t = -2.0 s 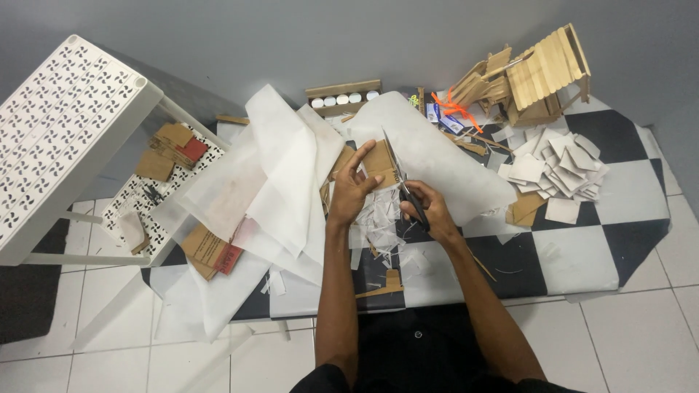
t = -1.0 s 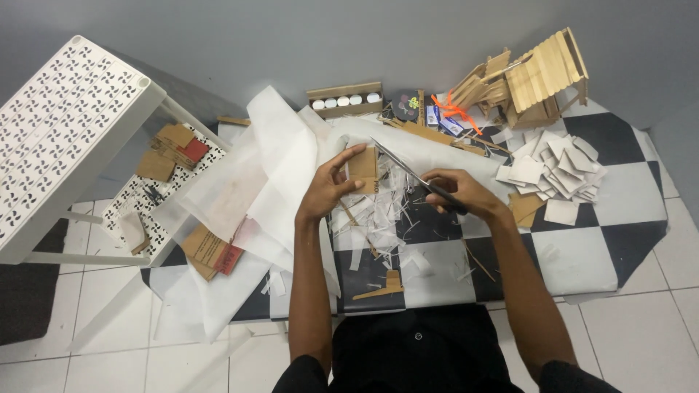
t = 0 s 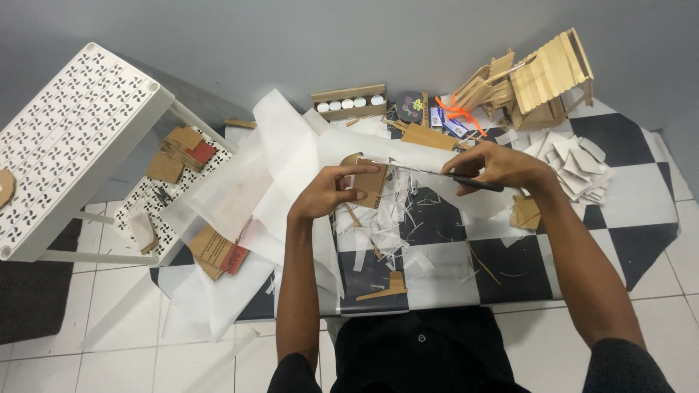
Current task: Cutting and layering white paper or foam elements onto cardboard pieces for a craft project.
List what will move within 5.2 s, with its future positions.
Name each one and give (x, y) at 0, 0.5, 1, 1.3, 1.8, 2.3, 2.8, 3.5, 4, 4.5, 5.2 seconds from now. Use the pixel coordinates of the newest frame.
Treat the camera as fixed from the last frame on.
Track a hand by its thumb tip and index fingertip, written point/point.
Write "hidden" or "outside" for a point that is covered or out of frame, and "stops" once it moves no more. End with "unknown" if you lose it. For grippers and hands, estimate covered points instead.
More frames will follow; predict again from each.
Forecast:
black-handled scissors: (446, 176) (447, 173) (447, 175) (437, 176) (424, 177) (415, 177) (413, 185) (408, 175) (409, 192) (410, 209) (410, 209)
small brown cardboard rectangle: (369, 184) (373, 183) (374, 184) (376, 187) (381, 193) (375, 191) (372, 201) (367, 185) (371, 167) (396, 159) (396, 170)
large translucent white sheet: (402, 156) (404, 153) (405, 153) (403, 155) (405, 152) (404, 148) (407, 157) (409, 151) (417, 153) stops
left hand: (368, 194)/(382, 165) (369, 194)/(383, 164) (372, 195)/(388, 164) (373, 197)/(390, 166) (377, 203)/(393, 174) (371, 202)/(389, 173) (369, 209)/(387, 182) (365, 198)/(379, 168) (379, 179)/(371, 144) (385, 170)/(367, 146) (388, 162)/(392, 156)
right hand: (456, 198)/(440, 176) (459, 196)/(443, 173) (457, 197)/(441, 175) (451, 198)/(435, 176) (437, 200)/(424, 179) (430, 203)/(417, 183) (425, 204)/(409, 188) (416, 196)/(406, 179) (407, 199)/(409, 196) (404, 175)/(403, 173) (406, 182)/(410, 169)

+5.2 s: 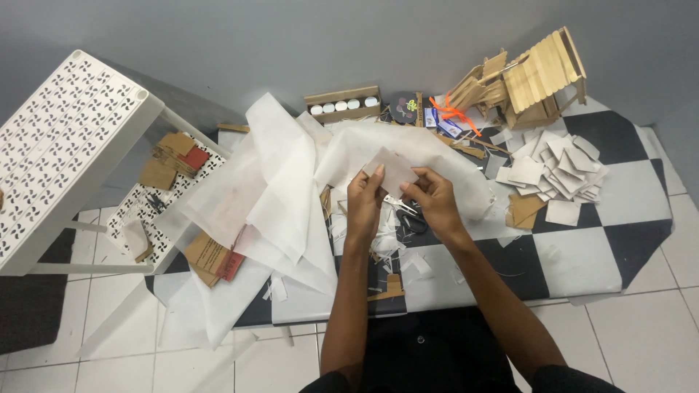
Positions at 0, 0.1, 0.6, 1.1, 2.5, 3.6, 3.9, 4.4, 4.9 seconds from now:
black-handled scissors: (406, 211) (406, 211) (406, 211) (406, 211) (406, 211) (406, 211) (401, 209) (399, 223) (391, 209)
small brown cardboard rectangle: (391, 172) (392, 172) (396, 171) (396, 172) (397, 184) (382, 176) (371, 166) (348, 153) (356, 173)
small white paper rectangle: (391, 172) (392, 172) (396, 171) (396, 172) (399, 183) (382, 176) (371, 166) (348, 153) (356, 173)
left hand: (382, 165)/(386, 159) (381, 168)/(380, 157) (380, 173)/(369, 154) (381, 176)/(382, 161) (390, 195)/(392, 168) (381, 193)/(371, 163) (372, 183)/(358, 152) (351, 168)/(330, 139) (360, 191)/(342, 167)
right hand: (402, 184)/(405, 171) (403, 184)/(406, 171) (405, 181)/(406, 168) (411, 176)/(412, 160) (412, 189)/(414, 171) (403, 193)/(406, 189) (409, 222)/(408, 202) (417, 241)/(404, 211) (393, 237)/(393, 206)

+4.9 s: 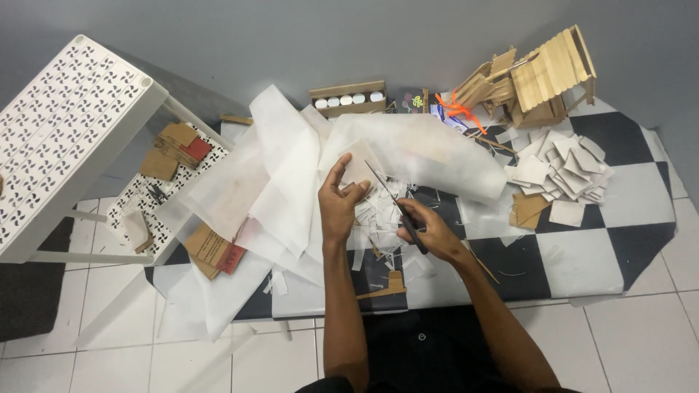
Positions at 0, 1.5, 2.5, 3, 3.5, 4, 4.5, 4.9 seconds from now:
small brown cardboard rectangle: (362, 168) (362, 150) (402, 161) (387, 173) (390, 171) (378, 158) (404, 150) (390, 164)
small white paper rectangle: (362, 168) hidden hidden (403, 164) (405, 162) hidden hidden hidden
left hand: (365, 187)/(347, 162) (357, 172)/(366, 155) (350, 161)/(358, 146) (379, 170)/(375, 157) (390, 176)/(382, 152) (383, 175)/(370, 139) (402, 167)/(405, 135) (395, 184)/(380, 147)
right hand: (398, 233)/(398, 202) (412, 215)/(416, 201) (413, 162)/(411, 161) (399, 175)/(398, 173) (402, 173)/(401, 170) (409, 186)/(409, 186) (433, 140)/(427, 122) (410, 156)/(407, 145)

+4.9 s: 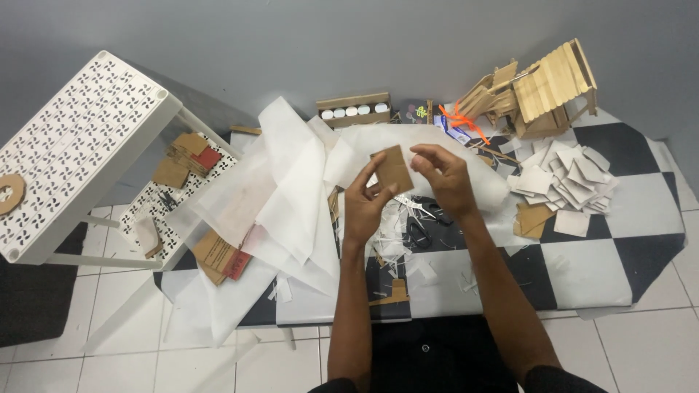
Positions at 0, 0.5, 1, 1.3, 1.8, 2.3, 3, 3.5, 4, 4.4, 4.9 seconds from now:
black-handled scissors: (413, 206) (410, 209) (410, 209) (406, 211) (405, 209) (405, 205) (405, 197) (405, 197) (410, 191) (407, 191) (411, 200)
small brown cardboard rectangle: (392, 171) (366, 166) (366, 172) (373, 175) (373, 174) (377, 176) (382, 175) (383, 175) (391, 180) (385, 179) (401, 183)
small white paper rectangle: hidden (378, 160) (379, 169) (385, 173) (386, 172) (390, 172) hidden hidden hidden hidden hidden
left hand: (397, 191)/(383, 155) (372, 180)/(348, 151) (371, 185)/(348, 154) (378, 190)/(357, 157) (379, 189)/(359, 156) (382, 190)/(364, 157) (387, 191)/(370, 158) (389, 191)/(371, 158) (395, 194)/(380, 161) (389, 196)/(373, 162) (385, 195)/(404, 187)
right hand: (412, 164)/(409, 153) (420, 235)/(422, 209) (409, 235)/(404, 207) (404, 234)/(401, 208) (402, 233)/(399, 208) (402, 231)/(399, 208) (399, 223)/(398, 204) (399, 222)/(399, 203) (399, 214)/(398, 200) (407, 213)/(412, 201) (427, 187)/(419, 193)

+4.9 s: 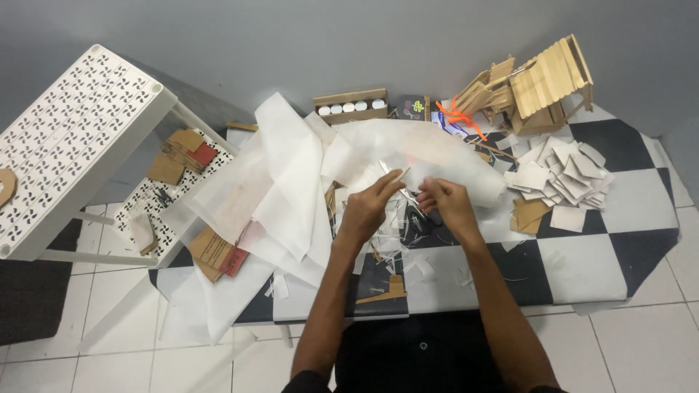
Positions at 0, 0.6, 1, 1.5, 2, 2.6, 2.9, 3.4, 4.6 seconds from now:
small brown cardboard rectangle: (398, 179) (406, 190) (402, 208) (390, 210) (392, 215) (420, 129) (382, 156) (366, 165) (377, 158)
small white paper rectangle: hidden (406, 190) (406, 209) (428, 212) stops
small white glue cup: hidden hidden hidden hidden (514, 192) (429, 152) (399, 175) (378, 187) (383, 178)
glue applicator stick: hidden hidden hidden hidden hidden (426, 117) (418, 143) (404, 188) (409, 195)
left hand: (382, 192)/(401, 183) (377, 195)/(381, 196) (403, 195)/(402, 217) (381, 206)/(391, 200) (390, 216)/(371, 194) (401, 130)/(425, 123) (386, 159)/(381, 145) (358, 167)/(360, 152) (364, 162)/(375, 150)
right hand: (423, 183)/(415, 189) (419, 194)/(418, 196) (420, 218)/(414, 218) (479, 214)/(479, 221) (506, 190)/(518, 188) (422, 161)/(445, 143) (392, 189)/(412, 152) (399, 193)/(401, 188) (413, 202)/(414, 197)

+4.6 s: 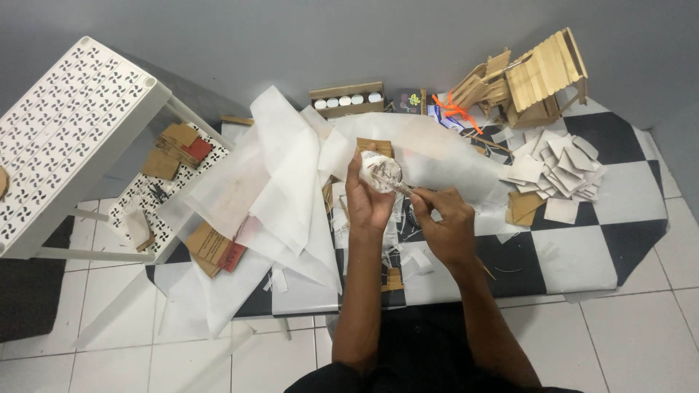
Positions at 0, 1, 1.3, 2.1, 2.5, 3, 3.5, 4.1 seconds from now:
small brown cardboard rectangle: (375, 152) (362, 142) (359, 145) (358, 155) (353, 158) (363, 161) (368, 161) (361, 162)
glue applicator stick: (406, 189) (406, 194) (405, 184) (409, 179) (429, 170) (404, 180) (410, 181) (416, 175)
left hand: (362, 156)/(372, 144) (364, 151)/(362, 142) (360, 143)/(362, 142) (366, 148)/(363, 151) (359, 150)/(358, 155) (354, 150)/(361, 154) (366, 155)/(373, 159) (359, 155)/(362, 154)
right hand: (411, 196)/(412, 191) (412, 204)/(411, 201) (418, 193)/(416, 190) (420, 187)/(418, 184) (435, 182)/(433, 180) (418, 193)/(417, 188) (422, 190)/(420, 186) (427, 192)/(431, 188)

